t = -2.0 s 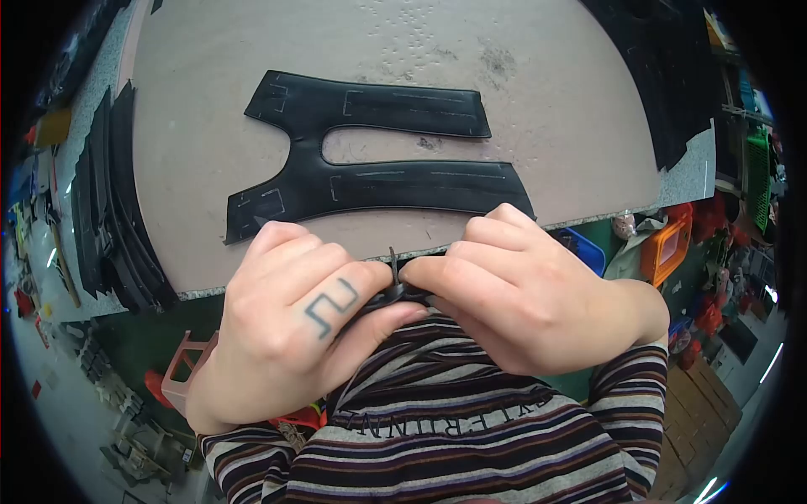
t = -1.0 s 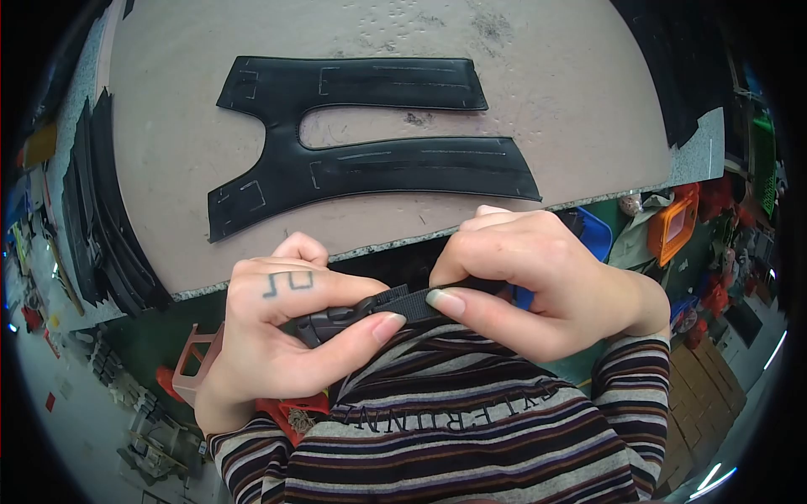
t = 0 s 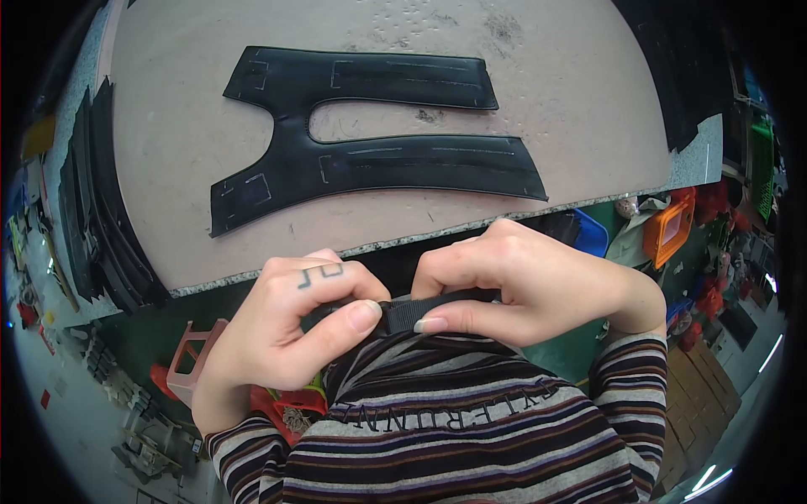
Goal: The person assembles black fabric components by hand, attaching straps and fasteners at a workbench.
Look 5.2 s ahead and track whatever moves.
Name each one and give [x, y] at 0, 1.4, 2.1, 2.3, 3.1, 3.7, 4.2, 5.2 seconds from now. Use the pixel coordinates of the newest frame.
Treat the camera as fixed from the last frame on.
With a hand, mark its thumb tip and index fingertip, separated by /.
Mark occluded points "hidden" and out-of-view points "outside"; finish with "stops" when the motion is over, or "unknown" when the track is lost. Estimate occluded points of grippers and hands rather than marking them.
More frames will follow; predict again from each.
black webbing strap with buckle: [378, 316] [297, 158] [337, 152] [345, 150] [354, 159] [290, 181] [279, 186] [280, 176]
left hand: [382, 324]/[373, 312] [300, 183]/[275, 155] [339, 180]/[356, 162] [328, 191]/[364, 163] [323, 211]/[359, 163] [253, 211]/[232, 174] [247, 204]/[236, 204] [223, 217]/[213, 228]
right hand: [426, 333]/[441, 310] [399, 165]/[426, 161] [483, 174]/[511, 175] [523, 174]/[535, 188] [498, 288]/[491, 178] [364, 228]/[367, 197] [332, 249]/[296, 193] [273, 279]/[243, 206]

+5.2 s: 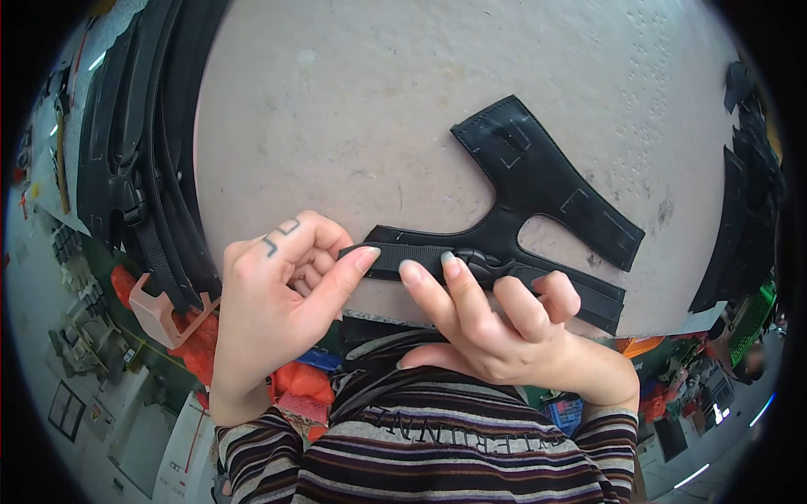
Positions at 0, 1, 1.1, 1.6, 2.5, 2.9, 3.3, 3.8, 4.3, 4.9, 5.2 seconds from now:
black H-shaped fabric panel: [504, 222] [494, 278] [348, 289] [141, 108] [99, 142] stops
black webbing strap with buckle: [477, 262] [488, 313] [404, 379] [205, 248] [121, 158] stops
black H-shaped fabric panel: hidden hidden hidden [749, 245] [664, 385] [541, 231] [536, 235] stops
black webbing strap with buckle: hidden hidden hidden hidden hidden hidden hidden [634, 245] [616, 430] [573, 420] [521, 412]
black webbing strap with buckle: hidden hidden hidden hidden hidden hidden hidden [594, 178] [625, 176] stops
left hand: [362, 250]/[344, 258] [530, 267]/[552, 204] [323, 266]/[211, 160] [209, 137]/[194, 77] [370, 228]/[454, 145] [501, 338]/[550, 286] [503, 337]/[527, 293] [504, 317]/[531, 298] [562, 412]/[581, 386] [527, 417]/[537, 392] [497, 422]/[501, 390]
right hand: [404, 343]/[414, 267] [463, 367]/[473, 348] [507, 364]/[527, 342] [504, 373]/[522, 360] [697, 390]/[702, 350] [706, 160]/[706, 131] unknown

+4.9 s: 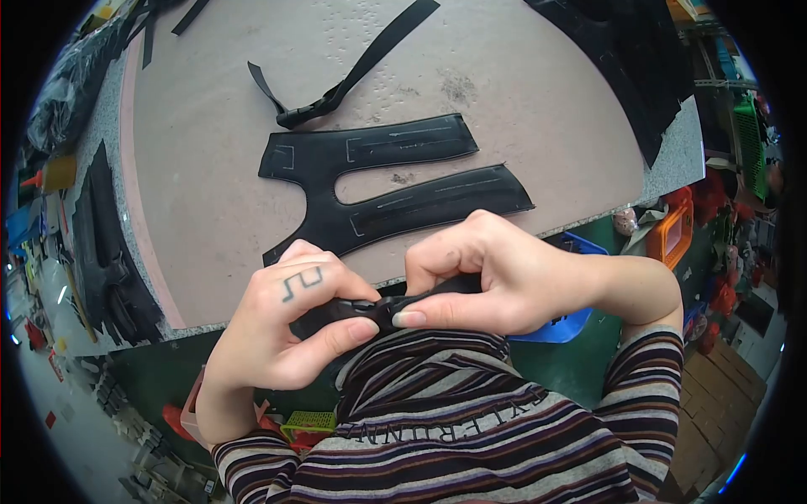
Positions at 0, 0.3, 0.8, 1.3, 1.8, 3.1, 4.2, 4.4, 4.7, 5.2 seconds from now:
black webbing strap with buckle: [376, 311] [351, 330] [331, 232] [330, 228] [330, 226] [361, 213] [336, 231] [333, 243] [339, 248] [339, 247]
left hand: [374, 337]/[369, 307] [367, 358]/[348, 322] [339, 265]/[318, 223] [339, 262]/[320, 221] [335, 264]/[364, 223] [361, 251]/[361, 221] [331, 250]/[344, 210] [263, 291]/[250, 257] [305, 279]/[288, 251] [301, 265]/[292, 275]
right hand: [410, 326]/[433, 310] [424, 329]/[431, 311] [399, 217]/[420, 209] [400, 213]/[423, 204] [429, 206]/[453, 199] [475, 290]/[466, 211] [475, 259]/[483, 199] [420, 269]/[426, 226] [384, 270]/[384, 243] [380, 274]/[389, 247]

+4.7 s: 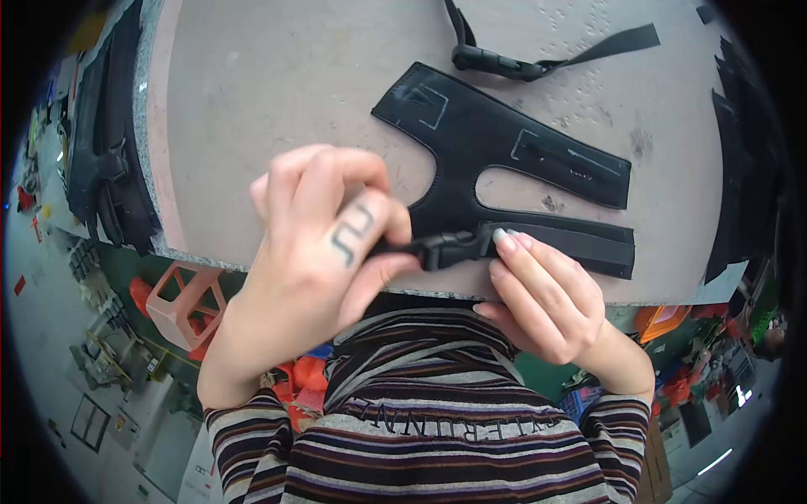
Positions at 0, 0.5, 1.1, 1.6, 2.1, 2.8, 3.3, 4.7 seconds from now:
black H-shaped fabric panel: [455, 183] [455, 183] [455, 183] [455, 183] [465, 174] [87, 165] [105, 146] [105, 146]
black webbing strap with buckle: [450, 248] [447, 245] [446, 237] [447, 238] [436, 238] [106, 183] [126, 164] [126, 164]
black webbing strap with buckle: [497, 64] [497, 64] [497, 64] [497, 64] [497, 64] [497, 64] [497, 64] [513, 405]
black H-shaped fabric panel: hidden hidden hidden hidden hidden [770, 212] [692, 273] [519, 190]
left hand: [386, 264]/[386, 231] [387, 245]/[373, 255] [333, 252]/[324, 264] [376, 292]/[364, 234] [418, 134]/[383, 66] [59, 194]/[40, 197] [523, 114]/[557, 69] [521, 432]/[569, 355]
right hand: [487, 293]/[501, 264] [480, 295]/[500, 268] [426, 318]/[453, 283] [427, 288]/[390, 229] [399, 305]/[394, 240] [707, 236]/[723, 237] [731, 289]/[744, 268] [546, 432]/[542, 418]

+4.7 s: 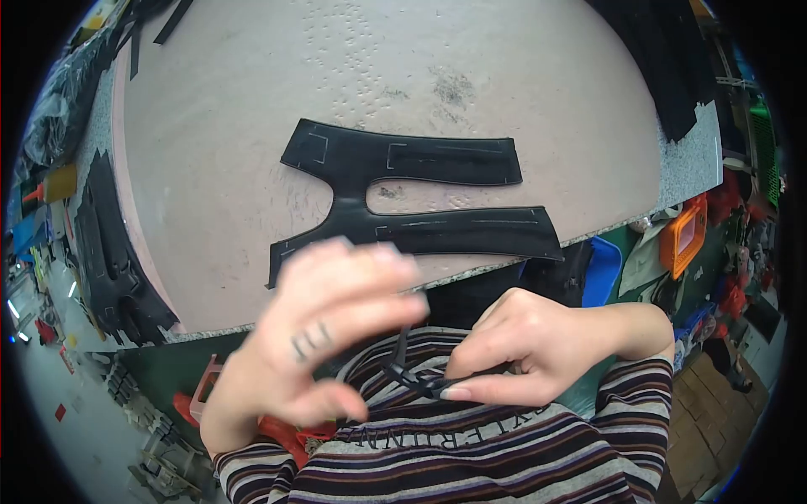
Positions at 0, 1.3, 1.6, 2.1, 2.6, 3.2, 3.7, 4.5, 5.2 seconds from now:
black webbing strap with buckle: [416, 379] [356, 247] [351, 249] [362, 241] [384, 234] [381, 239] [370, 262] [364, 249] [377, 247]
left hand: [397, 398]/[412, 310] [348, 245]/[342, 218] [380, 256]/[395, 242] [386, 249]/[388, 246] [423, 267]/[469, 225] [403, 265]/[417, 210] [311, 272]/[301, 249] [312, 256]/[299, 257] [271, 273]/[260, 270]
right hand: [458, 401]/[461, 389] [445, 234]/[470, 231] [464, 242]/[491, 240] [531, 234]/[551, 246] [540, 224]/[583, 227] [515, 283]/[533, 241] [405, 291]/[413, 261] [357, 310]/[370, 285] [320, 313]/[304, 252]

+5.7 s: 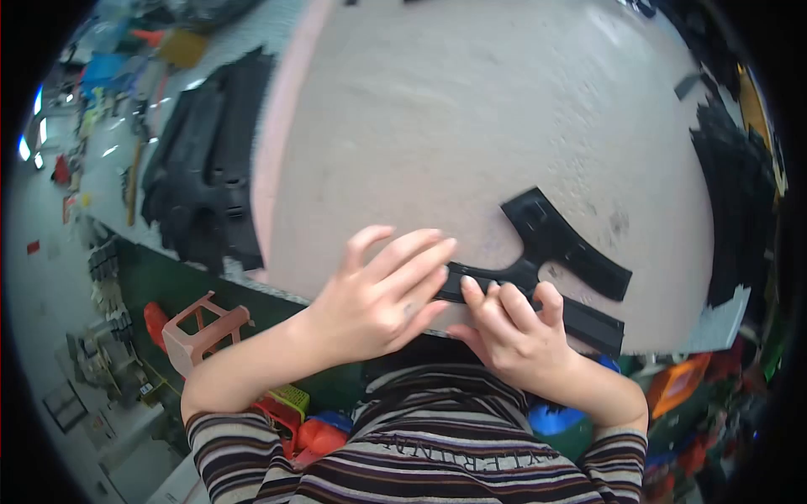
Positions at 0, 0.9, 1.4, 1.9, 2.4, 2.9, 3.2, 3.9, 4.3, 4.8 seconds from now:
black webbing strap with buckle: [504, 295] [226, 187] [222, 211] stops
black H-shaped fabric panel: [531, 265] [214, 143] [196, 188] stops
black H-shaped fabric panel: hidden [751, 215] [740, 197] [555, 325] [531, 275] stops
black webbing strap with buckle: hidden hidden hidden hidden [610, 151] [553, 341] [587, 354] [569, 362] [543, 376] [536, 375]
left hand: [432, 307]/[440, 275] [228, 179]/[216, 135] [359, 240]/[379, 206] [474, 24]/[473, 2] [592, 200]/[585, 182] [522, 361]/[568, 309] [557, 363]/[586, 349] [544, 380]/[562, 351] [532, 397]/[531, 372] [531, 387]/[532, 373]
right hand: [465, 326]/[476, 285] [740, 236]/[757, 232] [750, 221]/[764, 223] [582, 305]/[570, 254] [624, 115]/[572, 115] [589, 369]/[584, 351] [605, 387]/[582, 368] [582, 377]/[599, 371] [571, 395]/[585, 385] [570, 389]/[580, 383]

